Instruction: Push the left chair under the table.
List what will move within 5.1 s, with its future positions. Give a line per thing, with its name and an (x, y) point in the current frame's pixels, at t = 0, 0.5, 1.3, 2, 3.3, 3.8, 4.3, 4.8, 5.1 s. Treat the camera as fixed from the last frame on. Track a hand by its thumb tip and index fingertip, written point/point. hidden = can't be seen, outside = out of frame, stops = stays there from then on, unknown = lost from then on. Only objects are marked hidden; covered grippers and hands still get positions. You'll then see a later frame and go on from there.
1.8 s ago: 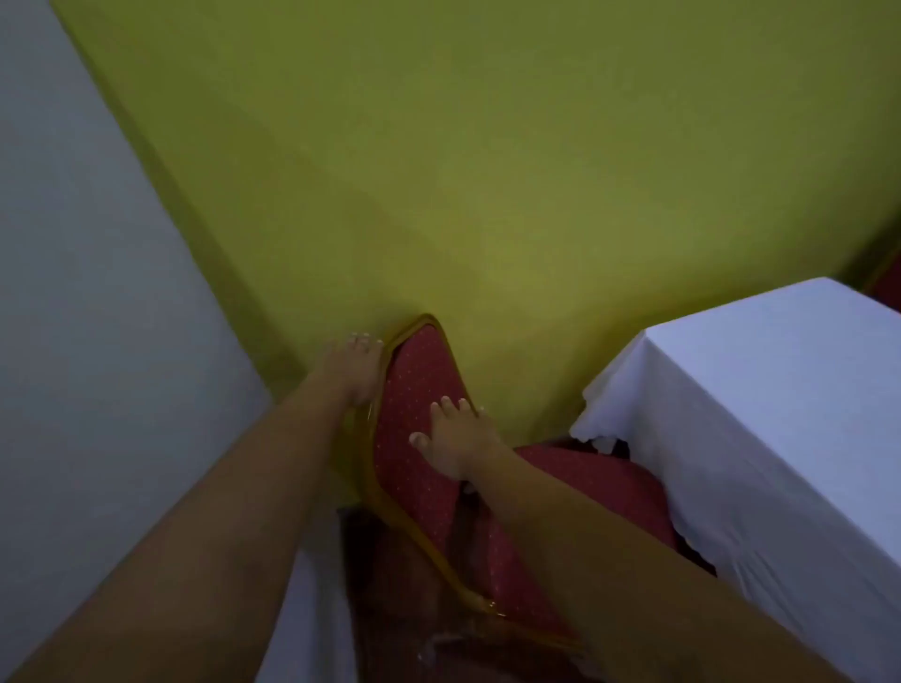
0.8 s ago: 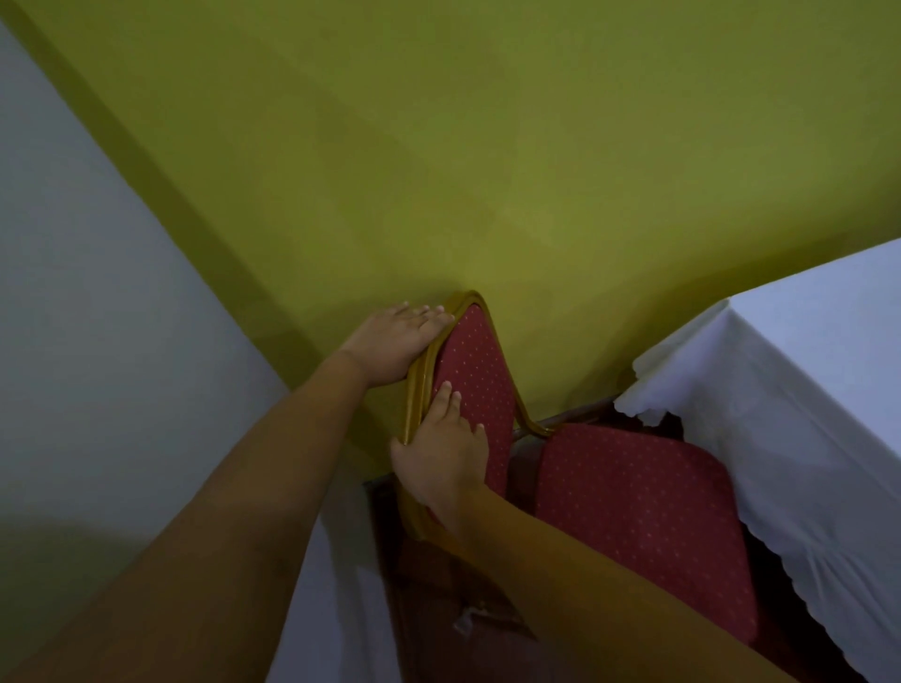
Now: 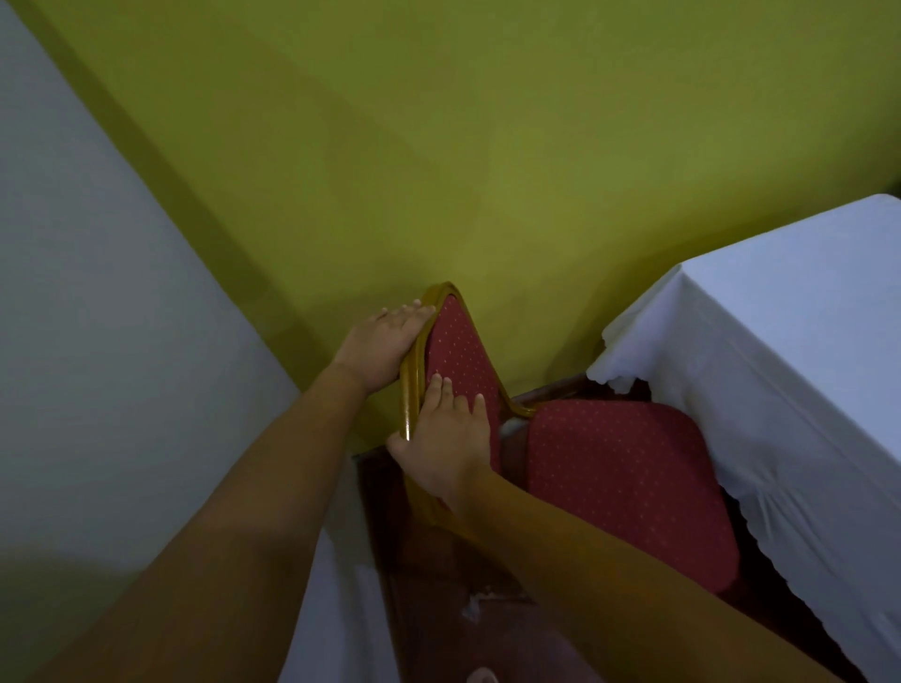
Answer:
red padded chair with gold frame: (524, 453) (571, 508) (640, 535) (667, 508) (675, 453) (669, 453) (669, 457) (664, 449) (672, 449)
left hand: (413, 344)/(428, 302) (439, 452)/(457, 388) (539, 531)/(563, 458) (608, 497)/(624, 418) (690, 403)/(693, 339) (698, 402)/(679, 361) (691, 397)/(674, 360) (693, 430)/(680, 348) (695, 471)/(699, 394)
right hand: (394, 426)/(439, 370) (458, 544)/(486, 460) (585, 638)/(599, 546) (648, 557)/(689, 508) (730, 437)/(770, 411) (745, 447)/(809, 432) (750, 448)/(814, 436) (755, 456)/(816, 440) (846, 590)/outside

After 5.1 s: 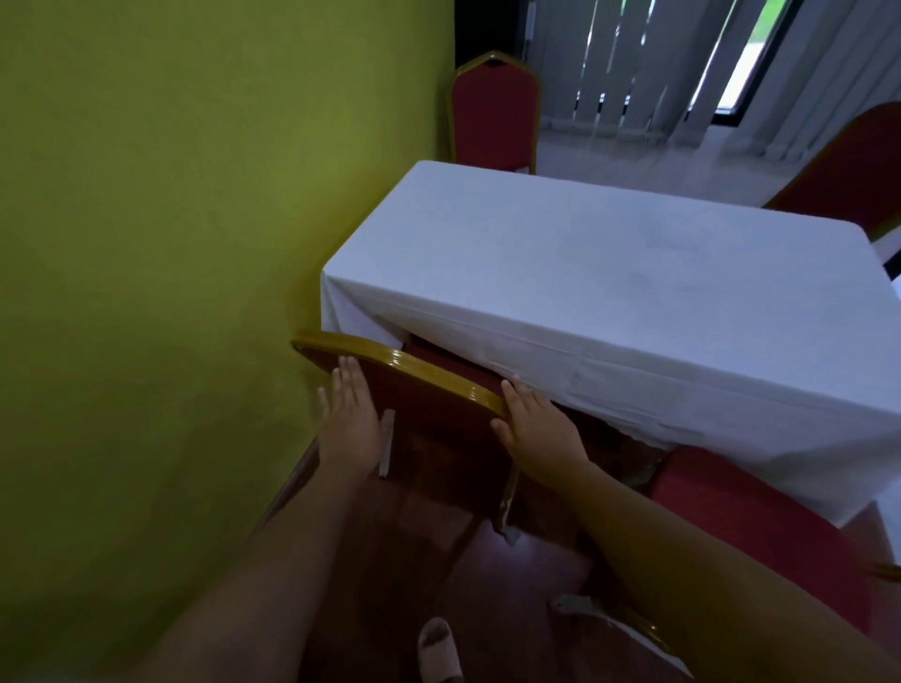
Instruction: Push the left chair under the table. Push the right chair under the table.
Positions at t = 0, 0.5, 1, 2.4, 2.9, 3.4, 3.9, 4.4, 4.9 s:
red padded chair with gold frame: (774, 535) (774, 535) (774, 535) outside outside outside outside outside outside
left hand: (389, 413)/(350, 360) (626, 484)/(601, 424) (850, 525)/(810, 462) outside outside outside outside outside outside
right hand: (493, 416)/(507, 375) (751, 492)/(750, 450) outside outside outside outside outside outside outside

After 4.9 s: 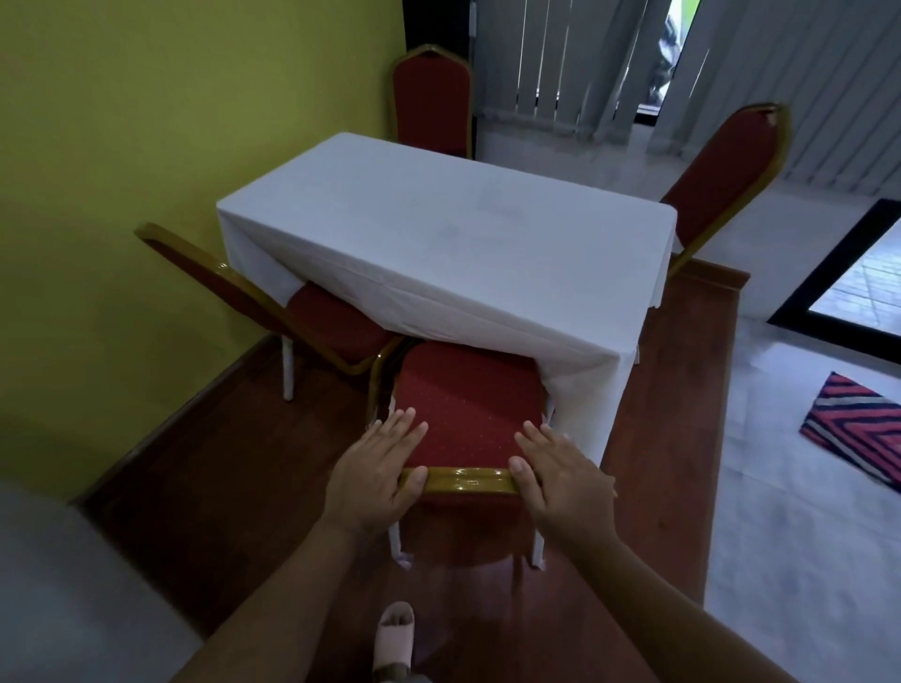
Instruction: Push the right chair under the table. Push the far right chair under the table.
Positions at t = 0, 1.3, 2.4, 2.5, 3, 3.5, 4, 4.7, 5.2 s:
red padded chair with gold frame: (467, 444) (426, 394) (419, 390) (416, 390) (418, 389) (418, 389) (418, 389) hidden hidden
left hand: (425, 452)/(423, 427) (328, 314)/(340, 308) (311, 310)/(319, 291) (310, 309)/(317, 289) (363, 332)/(356, 304) (540, 372)/(527, 339) (644, 304)/(634, 282) (794, 242)/(782, 229) (871, 194)/(857, 183)
right hand: (516, 451)/(516, 436) (379, 329)/(396, 342) (375, 340)/(392, 330) (375, 343)/(393, 331) (446, 386)/(461, 364) (600, 401)/(609, 373) (706, 329)/(715, 316) (855, 257)/(862, 249) outside

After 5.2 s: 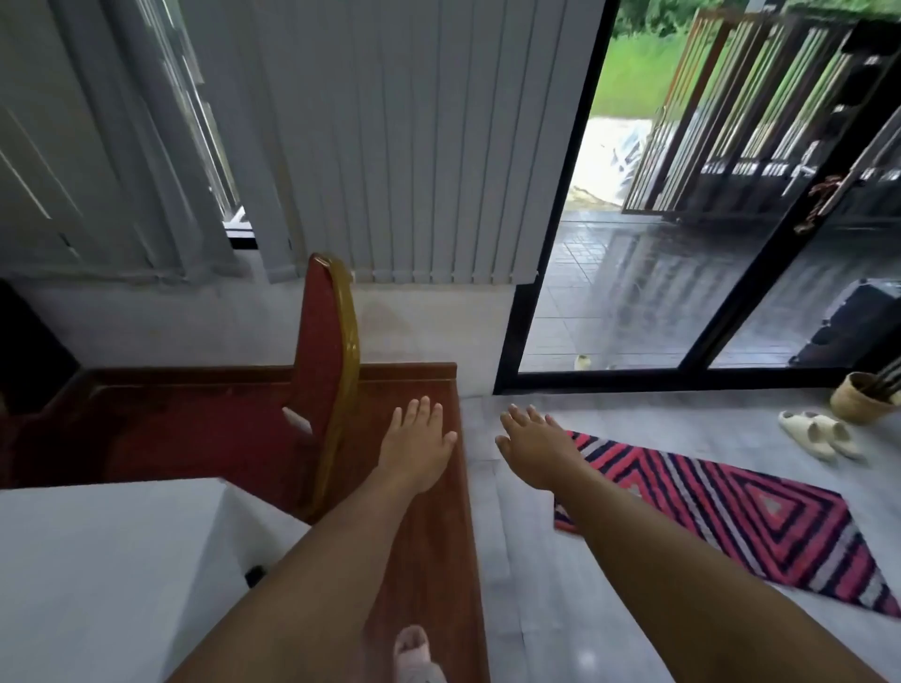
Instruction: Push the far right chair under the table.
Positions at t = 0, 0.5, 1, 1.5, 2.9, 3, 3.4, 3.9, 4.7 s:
left hand: (450, 427)/(437, 398) (405, 270)/(392, 256) (323, 232)/(302, 227) (265, 236)/(242, 239) (81, 242)/(53, 254) (50, 244)/(20, 256) outside outside outside
right hand: (500, 434)/(504, 407) (451, 285)/(453, 272) (368, 222)/(365, 218) (294, 218)/(284, 217) (98, 220)/(78, 222) (68, 218)/(47, 220) outside outside outside

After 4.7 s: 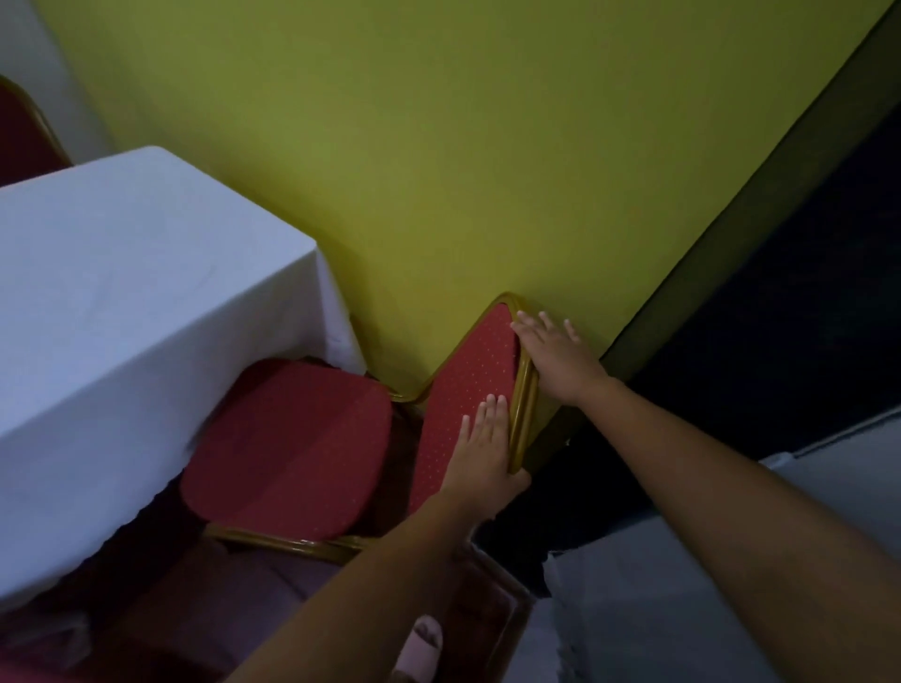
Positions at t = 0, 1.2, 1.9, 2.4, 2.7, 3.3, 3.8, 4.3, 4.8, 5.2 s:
red padded chair with gold frame: (383, 448) (286, 476) (258, 479) (239, 472) (241, 469) (235, 467) (237, 451) (238, 442) (246, 431) (239, 448)
left hand: (528, 465)/(498, 394) (256, 630)/(243, 533) (211, 615)/(161, 549) (154, 587)/(91, 535) (173, 553)/(127, 505) (143, 552)/(92, 517) (162, 517)/(112, 486) (189, 503)/(94, 472) (151, 533)/(76, 493) outside
right hand: (545, 365)/(514, 315) (338, 520)/(343, 439) (292, 459)/(287, 434) (242, 442)/(234, 419) (257, 408)/(247, 392) (236, 416)/(221, 403) (246, 386)/(236, 374) (266, 378)/(258, 359) (249, 396)/(250, 367) outside/(5, 538)

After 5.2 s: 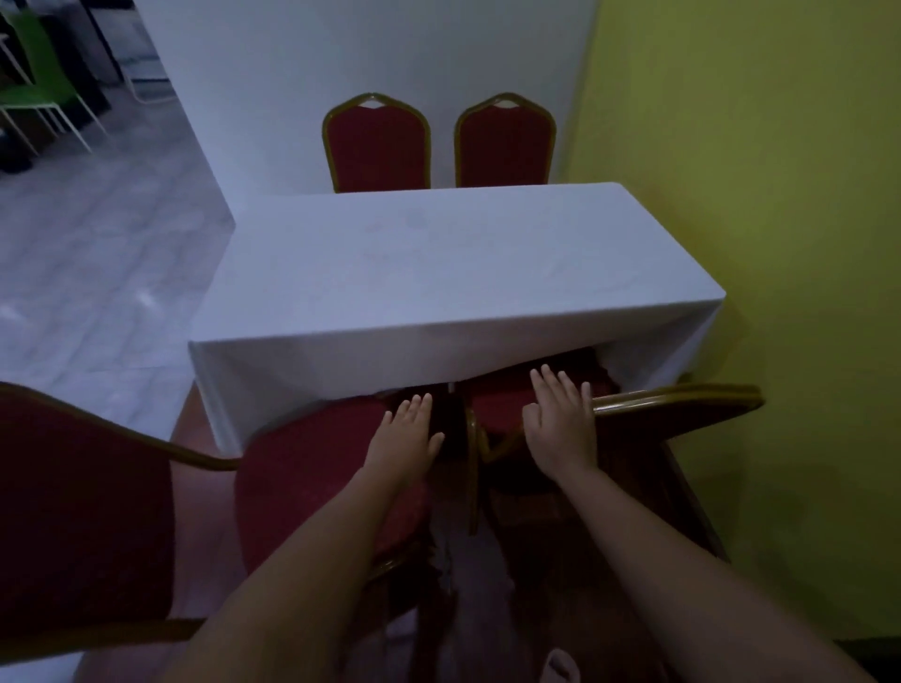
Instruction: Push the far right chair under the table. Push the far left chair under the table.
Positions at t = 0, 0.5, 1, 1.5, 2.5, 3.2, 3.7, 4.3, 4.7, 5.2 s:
red padded chair with gold frame: (239, 514) (239, 514) (239, 514) (239, 514) (241, 506) (255, 511) (241, 517) (272, 490) (276, 490) (316, 478)
left hand: (439, 428)/(425, 388) (234, 454)/(210, 418) (77, 429)/(42, 398) outside outside outside outside outside outside outside/(75, 478)
right hand: (533, 400)/(536, 368) (351, 414)/(356, 381) (211, 407)/(218, 377) (22, 469)/(61, 430) outside outside outside outside/(11, 528) outside/(27, 514) (110, 528)/(161, 513)

